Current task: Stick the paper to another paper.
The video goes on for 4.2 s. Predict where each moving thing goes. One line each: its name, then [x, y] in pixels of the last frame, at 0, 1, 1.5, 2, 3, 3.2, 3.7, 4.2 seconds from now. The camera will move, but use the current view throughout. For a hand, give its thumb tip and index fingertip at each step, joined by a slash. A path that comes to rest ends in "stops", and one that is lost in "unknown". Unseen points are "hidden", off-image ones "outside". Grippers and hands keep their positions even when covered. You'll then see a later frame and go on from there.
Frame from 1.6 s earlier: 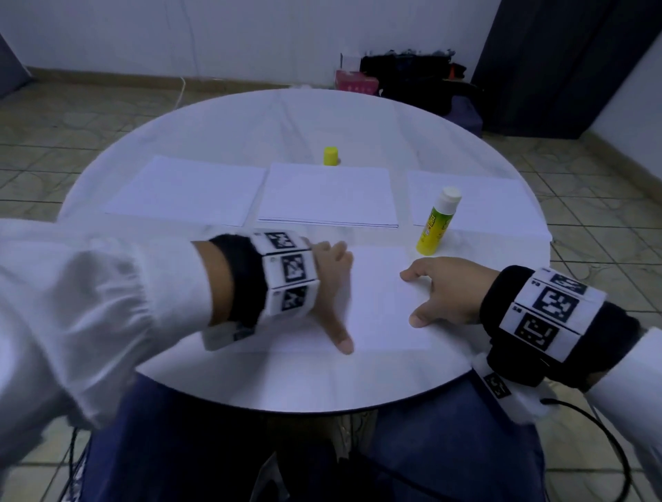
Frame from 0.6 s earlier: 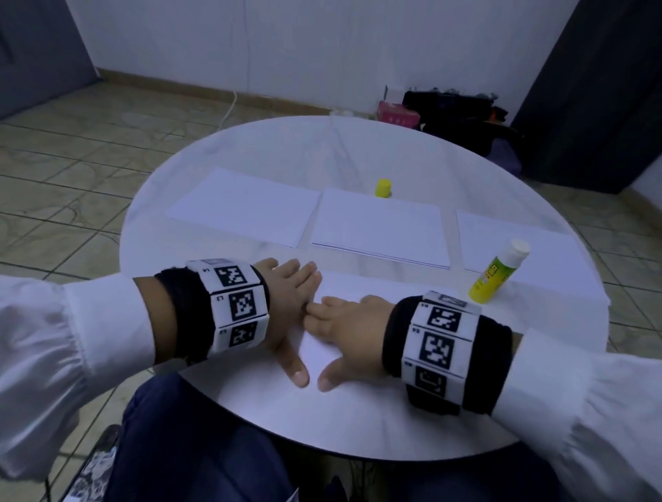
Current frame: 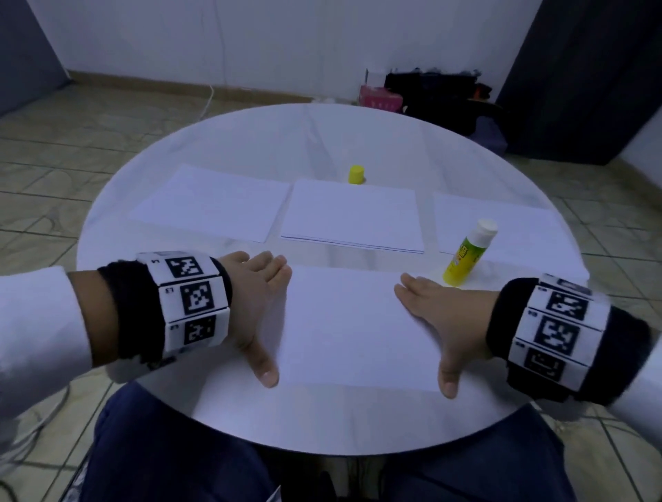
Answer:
white paper sheet: [346, 327] [346, 327] [346, 327] [346, 327] [355, 314] [346, 320] [339, 244] [347, 203]
left hand: [278, 379]/[289, 261] [270, 389]/[282, 265] [268, 385]/[283, 263] [269, 392]/[284, 264] [324, 315]/[297, 240] [284, 325]/[293, 278] [249, 266]/[273, 247] [300, 229]/[300, 200]
right hand: [441, 394]/[397, 278] [440, 393]/[372, 292] [313, 383]/[261, 321] [454, 390]/[393, 278] [453, 388]/[388, 277] [456, 389]/[392, 291] [381, 287]/[390, 271] [385, 225]/[389, 224]

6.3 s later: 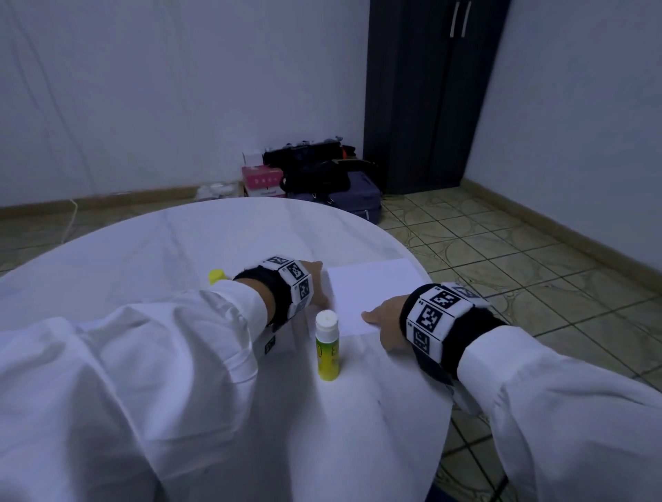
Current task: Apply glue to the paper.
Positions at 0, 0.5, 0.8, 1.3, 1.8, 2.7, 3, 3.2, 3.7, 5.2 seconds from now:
yellow glue stick: [327, 346] [327, 346] [327, 346] [327, 346] [318, 334] [115, 401] [188, 383] [253, 365] [120, 432] [296, 427]
white paper sheet: [372, 294] [372, 294] [363, 293] [342, 290] [246, 426] [223, 452] stops

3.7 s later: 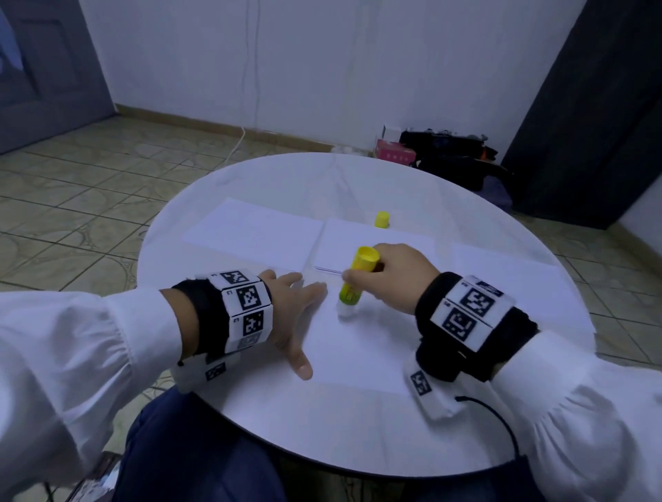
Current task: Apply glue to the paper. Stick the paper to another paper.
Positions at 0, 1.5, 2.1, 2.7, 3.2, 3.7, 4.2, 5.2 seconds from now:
yellow glue stick: [356, 281] [472, 331] [463, 330] [467, 329] [493, 363] [489, 284] [490, 291] [490, 291]
white paper sheet: [362, 340] [362, 340] [381, 339] stops
left hand: [317, 383]/[326, 281] [307, 380]/[349, 297] [305, 378]/[349, 300] [305, 375]/[350, 301] [304, 377]/[350, 301] [297, 362]/[343, 292] [298, 359]/[341, 277] [230, 262]/[211, 255]
right hand: [343, 272]/[364, 283] [459, 324]/[470, 325] [450, 325]/[464, 326] [454, 316]/[474, 322] [480, 360]/[483, 354] [478, 298]/[482, 281] [487, 337]/[506, 340] [281, 251]/[312, 240]

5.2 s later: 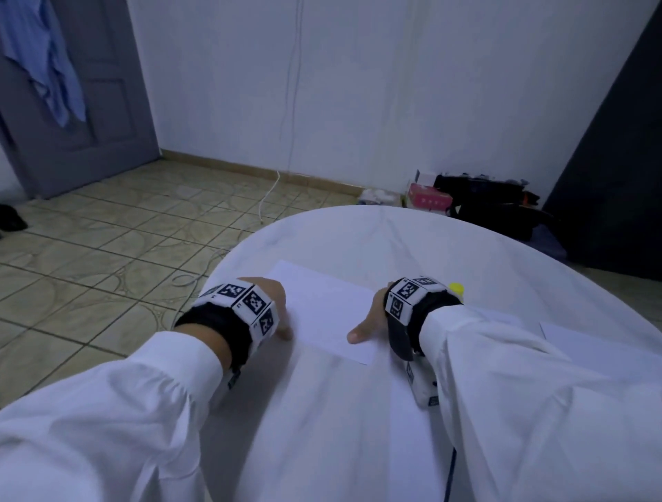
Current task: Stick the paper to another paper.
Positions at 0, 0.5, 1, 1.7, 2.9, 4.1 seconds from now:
white paper sheet: [323, 311] [320, 302] [448, 348] [511, 482] [496, 471] [497, 475]
left hand: [280, 339]/[258, 328] [295, 328]/[272, 309] [349, 357]/[358, 349] [415, 496]/[427, 486] outside/[415, 486] outside/[413, 486]
right hand: [346, 336]/[378, 320] [339, 319]/[362, 315] [504, 381]/[520, 391] outside outside outside

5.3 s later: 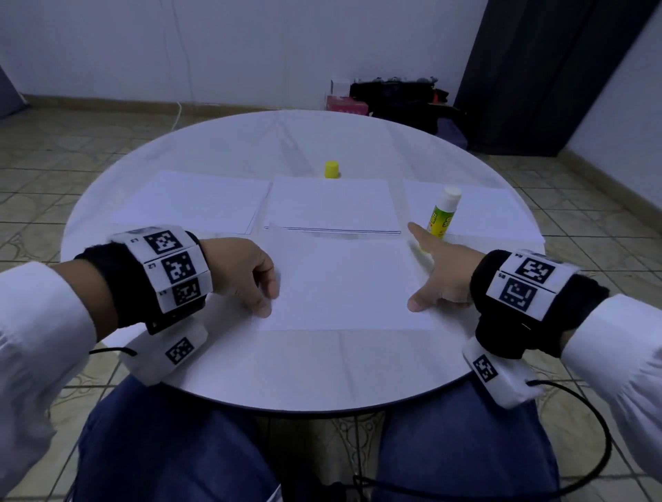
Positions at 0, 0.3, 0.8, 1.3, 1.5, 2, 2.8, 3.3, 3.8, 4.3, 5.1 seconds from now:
left hand: [269, 313]/[270, 296] [276, 306]/[258, 285] [410, 329]/[392, 257] [279, 334]/[277, 241] [267, 331]/[279, 239] [262, 336]/[269, 240] [300, 334]/[299, 239] [380, 330]/[368, 238] [276, 336]/[271, 241] [269, 337]/[270, 239] [275, 329]/[271, 247]
right hand: [411, 307]/[412, 222] [407, 305]/[402, 259] [406, 306]/[406, 265] [423, 322]/[411, 270] [356, 313]/[368, 290] [279, 335]/[260, 269] [422, 326]/[382, 242] [419, 329]/[383, 243] [424, 329]/[375, 242] [284, 322]/[244, 294] [424, 332]/[378, 241]

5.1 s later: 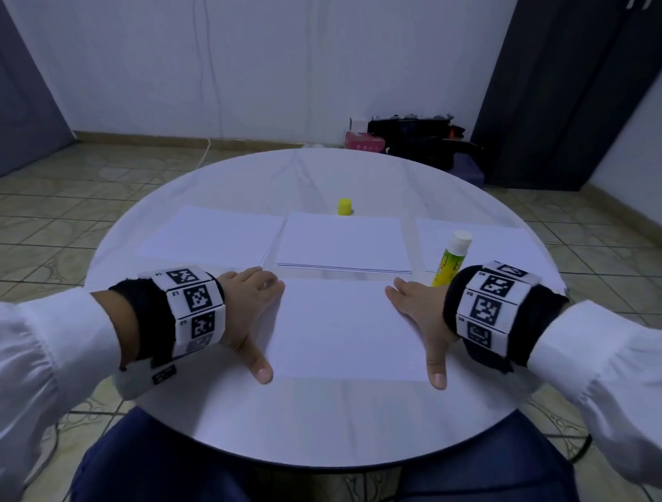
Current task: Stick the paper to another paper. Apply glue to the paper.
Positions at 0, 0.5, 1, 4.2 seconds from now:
white paper sheet: [341, 328] [337, 324] [328, 298] hidden
left hand: [277, 374]/[282, 283] [289, 335]/[277, 252] [243, 323]/[268, 300] [448, 245]/[443, 192]
right hand: [434, 381]/[387, 281] [433, 382]/[383, 277] [397, 365]/[404, 330] [492, 281]/[491, 271]

